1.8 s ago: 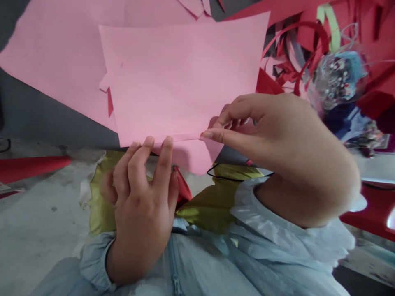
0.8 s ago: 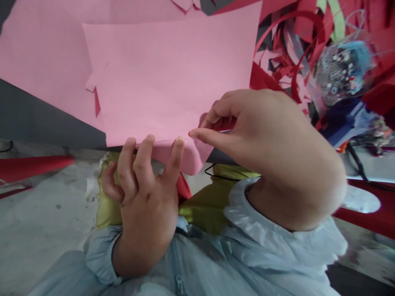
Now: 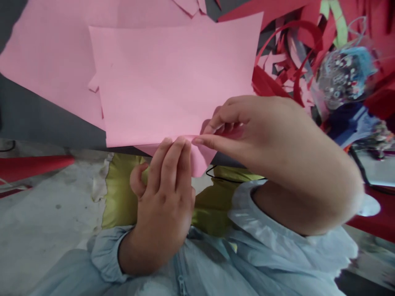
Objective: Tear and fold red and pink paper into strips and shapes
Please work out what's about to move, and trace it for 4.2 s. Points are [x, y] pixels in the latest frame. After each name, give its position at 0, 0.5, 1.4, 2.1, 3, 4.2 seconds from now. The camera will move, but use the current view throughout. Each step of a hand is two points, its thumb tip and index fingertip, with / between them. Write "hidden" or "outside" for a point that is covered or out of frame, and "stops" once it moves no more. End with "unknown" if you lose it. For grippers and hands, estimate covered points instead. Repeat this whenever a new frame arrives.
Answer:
left hand: [182, 179]/[188, 145] [184, 175]/[189, 140] [187, 174]/[206, 143] [186, 175]/[200, 138] [192, 171]/[209, 140] [200, 168]/[216, 135]
right hand: [200, 135]/[209, 143] [215, 131]/[221, 141] [216, 129]/[219, 138] [225, 131]/[228, 143] [229, 129]/[225, 136] [241, 124]/[238, 132]

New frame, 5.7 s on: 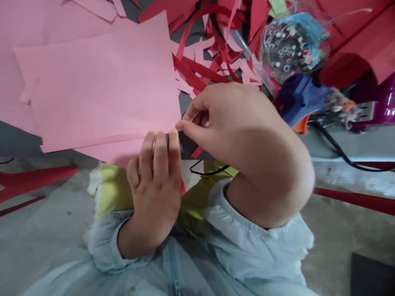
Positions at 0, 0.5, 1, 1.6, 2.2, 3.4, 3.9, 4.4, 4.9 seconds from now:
rectangular pink paper sheet: [105, 86] [104, 85] [104, 89] [103, 90] [104, 95] [103, 98] [109, 95] stops
left hand: [170, 167]/[175, 132] [167, 166]/[177, 133] [171, 160]/[185, 131] [161, 168]/[165, 131] [127, 175]/[121, 137] [96, 178]/[69, 147] [141, 167]/[138, 133] [163, 163]/[171, 127] [130, 170]/[126, 134]
right hand: [187, 119]/[189, 128] [190, 118]/[190, 126] [203, 104]/[212, 116] [184, 122]/[186, 122] [185, 127]/[194, 131] [186, 131]/[195, 133] [182, 125]/[190, 128] [178, 120]/[183, 126] [179, 120]/[191, 126]

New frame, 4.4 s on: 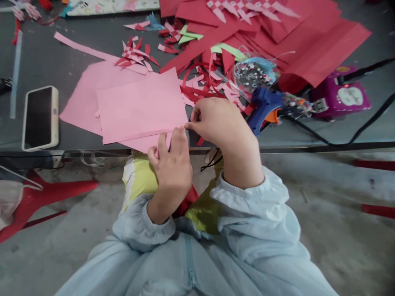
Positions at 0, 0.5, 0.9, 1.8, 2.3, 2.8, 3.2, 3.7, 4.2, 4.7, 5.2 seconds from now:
rectangular pink paper sheet: [143, 108] [143, 109] [143, 110] [138, 116] [134, 113] [138, 118] [129, 125] [115, 132] [125, 215] [176, 214] [181, 222]
left hand: [178, 154]/[183, 127] [154, 159]/[152, 133] [132, 165]/[128, 139] [115, 171]/[109, 147] [128, 225]/[135, 205] [138, 225]/[147, 210] [114, 201]/[123, 185] [66, 158]/[63, 128] [71, 213]/[87, 201] [148, 193]/[146, 187] [163, 200]/[162, 194]
right hand: [187, 122]/[191, 125] [188, 124]/[197, 126] [192, 127]/[199, 127] [185, 134]/[180, 131] [161, 138]/[158, 128] [159, 141]/[159, 135] [158, 150]/[156, 145] [164, 141]/[156, 146] [198, 217]/[179, 235] [200, 204]/[193, 196] [180, 201]/[175, 202]

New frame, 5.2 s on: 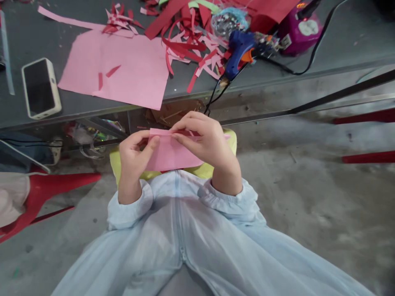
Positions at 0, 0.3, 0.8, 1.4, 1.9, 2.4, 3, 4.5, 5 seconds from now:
rectangular pink paper sheet: [178, 153] [175, 152] [174, 159] [171, 149] [167, 150] [163, 151] [164, 154] stops
left hand: [160, 138]/[159, 135] [162, 141]/[164, 137] [158, 141]/[164, 138] [150, 138]/[157, 135] [139, 139]/[146, 136] [123, 138]/[131, 136] [117, 136]/[125, 135] [156, 148]/[166, 141] [164, 149]/[164, 147]
right hand: [175, 134]/[170, 136] [171, 135]/[163, 137] [168, 140]/[160, 147] [177, 136]/[166, 139] [190, 133]/[180, 140] [198, 138]/[198, 141] [197, 134]/[196, 126] [169, 150]/[168, 149] [168, 149]/[168, 153]

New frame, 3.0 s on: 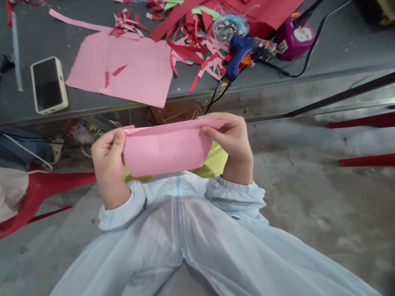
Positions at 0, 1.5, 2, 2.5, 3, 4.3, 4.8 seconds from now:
rectangular pink paper sheet: [168, 149] [169, 150] [167, 149] [167, 149] [163, 149] [157, 143] [167, 142]
left hand: [123, 129]/[131, 130] [160, 142]/[171, 136] [167, 144]/[168, 142] [165, 143]/[168, 145] [153, 143]/[155, 144] [122, 138]/[118, 137] [145, 148]/[142, 146]
right hand: [200, 130]/[199, 123] [173, 144]/[172, 144] [172, 144]/[172, 148] [172, 143]/[173, 149] [182, 141]/[184, 147] [208, 120]/[208, 124] [203, 114]/[194, 121]

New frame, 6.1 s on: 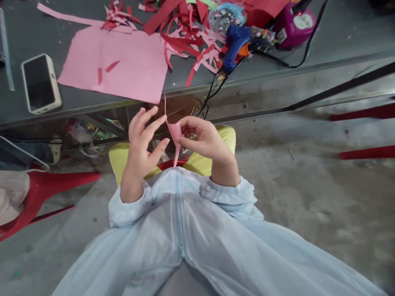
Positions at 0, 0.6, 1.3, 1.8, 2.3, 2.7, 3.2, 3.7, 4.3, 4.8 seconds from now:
rectangular pink paper sheet: [175, 136] [169, 145] [164, 155] [165, 154] [164, 153] [164, 152] [164, 152] [165, 153] [167, 154] [168, 154]
left hand: [169, 141]/[167, 119] [163, 139]/[161, 141] [159, 137]/[160, 141] [160, 134]/[161, 139] [158, 132]/[160, 137] [164, 135]/[159, 138] [161, 135]/[158, 137] [163, 140]/[160, 142] [161, 144]/[161, 147] [160, 142]/[161, 145]
right hand: [175, 140]/[177, 135] [165, 139]/[167, 137] [164, 140]/[165, 141] [164, 137]/[167, 137] [164, 139]/[167, 135] [165, 134]/[169, 134] [166, 134]/[166, 134] [159, 141]/[164, 139] [157, 140]/[161, 140] [160, 138]/[164, 139]

